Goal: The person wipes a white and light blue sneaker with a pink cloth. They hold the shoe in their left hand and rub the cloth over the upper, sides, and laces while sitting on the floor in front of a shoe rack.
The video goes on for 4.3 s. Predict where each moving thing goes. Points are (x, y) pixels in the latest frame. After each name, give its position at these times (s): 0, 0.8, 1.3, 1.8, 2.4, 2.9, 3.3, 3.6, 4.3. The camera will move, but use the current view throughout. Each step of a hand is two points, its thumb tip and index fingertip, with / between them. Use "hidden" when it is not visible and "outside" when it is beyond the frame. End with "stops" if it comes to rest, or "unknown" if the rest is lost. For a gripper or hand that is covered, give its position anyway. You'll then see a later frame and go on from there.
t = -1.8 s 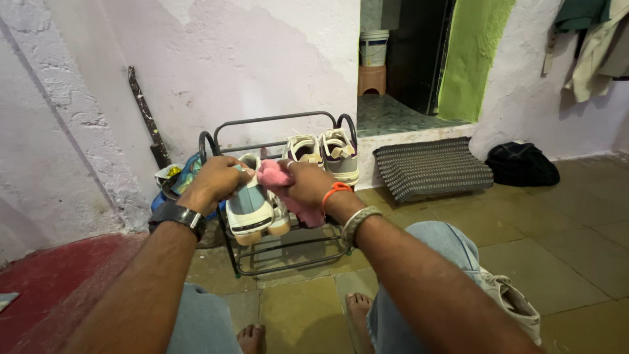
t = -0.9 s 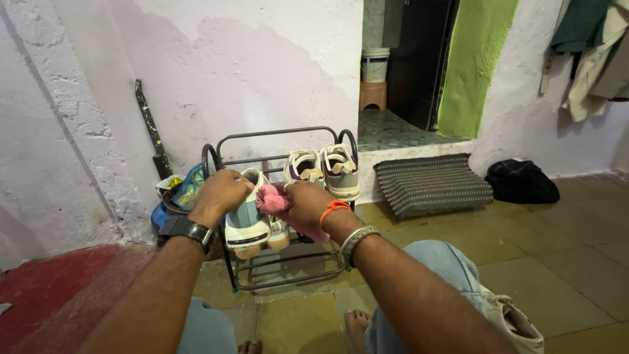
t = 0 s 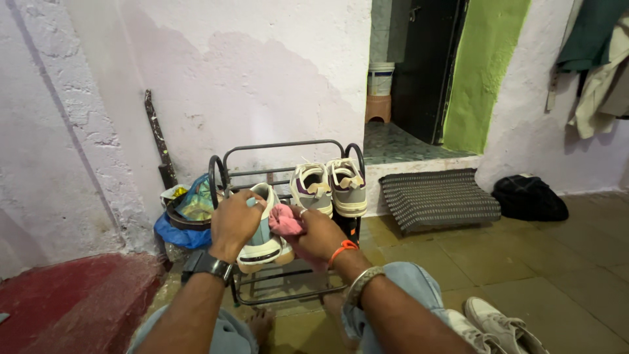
white and light blue sneaker: (259, 228) (262, 226) (257, 232) (251, 242) (253, 232) (258, 251) (266, 237) (270, 235) (270, 218)
pink cloth: (285, 222) (286, 219) (283, 227) (278, 231) (280, 236) (289, 223) (295, 213) (296, 211) (291, 203)
left hand: (261, 202)/(259, 198) (264, 202)/(261, 200) (258, 213)/(255, 211) (252, 219)/(250, 220) (257, 255)/(252, 243) (270, 245)/(258, 245) (277, 226)/(270, 223) (278, 226)/(275, 209) (267, 183)/(265, 196)
right hand: (281, 233)/(286, 211) (284, 230)/(287, 210) (283, 239)/(283, 221) (281, 246)/(282, 220) (288, 245)/(288, 228) (298, 237)/(296, 217) (300, 227)/(298, 202) (295, 214)/(297, 189) (296, 213)/(293, 180)

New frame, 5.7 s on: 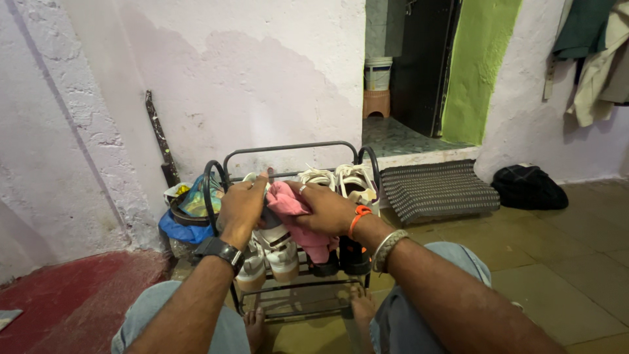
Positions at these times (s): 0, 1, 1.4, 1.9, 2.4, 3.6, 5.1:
white and light blue sneaker: (267, 218) (269, 221) (270, 222) (274, 215) (277, 214) stops
pink cloth: (291, 210) (291, 212) (292, 213) (295, 205) (297, 203) (299, 207) (298, 199)
left hand: (265, 173)/(264, 196) (268, 175)/(266, 202) (268, 177)/(264, 203) (274, 180)/(271, 202) (276, 190)/(279, 196) (279, 190)/(274, 194) (272, 179)/(274, 194)

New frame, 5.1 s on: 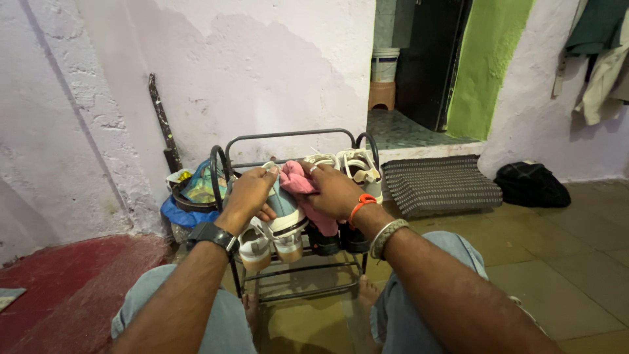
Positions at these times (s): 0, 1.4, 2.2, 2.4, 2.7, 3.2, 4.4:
left hand: (275, 166)/(276, 182) (280, 170)/(279, 177) (277, 171)/(274, 171) (279, 168)/(279, 179) (280, 169)/(281, 182) (284, 167)/(281, 180) (291, 169)/(290, 189)

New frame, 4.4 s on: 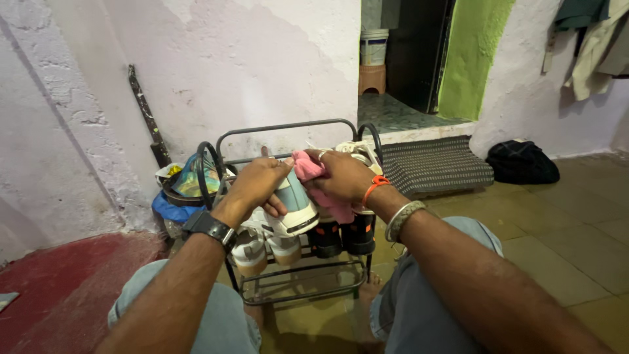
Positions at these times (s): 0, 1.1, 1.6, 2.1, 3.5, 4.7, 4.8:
white and light blue sneaker: (289, 197) (267, 189) (324, 203) (272, 193) (258, 196) (264, 157) (267, 157)
pink cloth: (311, 174) (297, 137) (347, 160) (297, 149) (302, 173) (298, 137) (307, 127)
left hand: (290, 160)/(290, 181) (267, 151)/(259, 147) (333, 183)/(320, 191) (269, 179)/(264, 186) (271, 192)/(256, 199) (260, 137)/(264, 150) (266, 143)/(264, 155)
right hand: (310, 186)/(306, 152) (293, 135)/(287, 95) (346, 164)/(337, 130) (289, 155)/(281, 117) (312, 183)/(302, 146) (310, 153)/(304, 111) (309, 145)/(317, 105)

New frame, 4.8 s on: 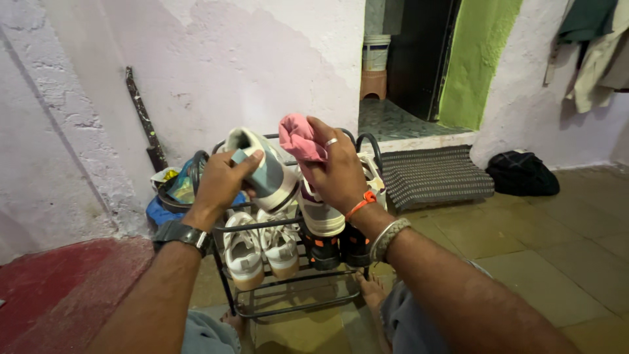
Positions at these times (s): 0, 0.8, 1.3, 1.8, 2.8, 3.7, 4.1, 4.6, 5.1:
white and light blue sneaker: (259, 169) (258, 202) (256, 207) (253, 205) (227, 191) (246, 172) (246, 174) (257, 183) (242, 162)
pink cloth: (301, 141) (293, 189) (287, 190) (281, 205) (279, 201) (298, 169) (294, 169) (304, 161) (279, 186)
left hand: (259, 155)/(257, 166) (263, 159)/(259, 169) (256, 150)/(249, 180) (250, 147)/(245, 176) (191, 142)/(210, 170) (246, 143)/(233, 147) (246, 149)/(243, 156) (275, 185)/(252, 185) (249, 155)/(234, 165)
right hand: (303, 159)/(312, 117) (287, 190)/(293, 161) (284, 199)/(283, 166) (282, 214)/(271, 179) (285, 210)/(271, 176) (296, 183)/(300, 141) (298, 188)/(297, 144) (306, 177)/(307, 136) (290, 204)/(273, 162)

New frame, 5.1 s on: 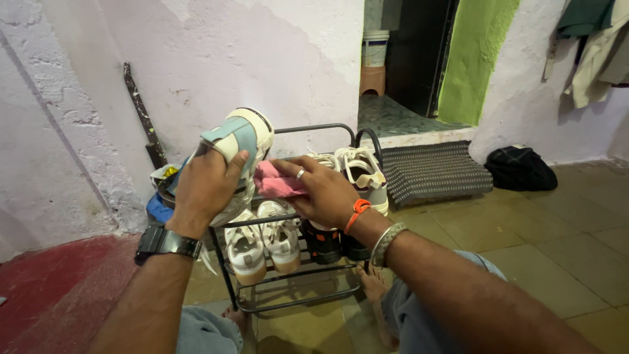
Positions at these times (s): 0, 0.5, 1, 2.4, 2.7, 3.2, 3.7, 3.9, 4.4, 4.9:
pink cloth: (277, 181) (290, 157) (284, 170) (291, 161) (288, 167) (282, 173) (279, 173) (278, 177) (290, 166) (286, 179)
left hand: (246, 150)/(231, 160) (257, 154)/(240, 176) (251, 152)/(238, 171) (261, 158)/(244, 178) (258, 157)/(242, 174) (254, 155)/(240, 170) (234, 140)/(231, 143) (221, 134)/(225, 142) (253, 151)/(237, 153) (259, 156)/(237, 175)
right hand: (288, 199)/(271, 157) (292, 176)/(296, 134) (293, 188)/(281, 147) (305, 181)/(286, 146) (300, 181)/(279, 154) (298, 188)/(273, 160) (295, 193)/(272, 161) (289, 195)/(268, 165) (299, 182)/(283, 148) (297, 196)/(276, 162)

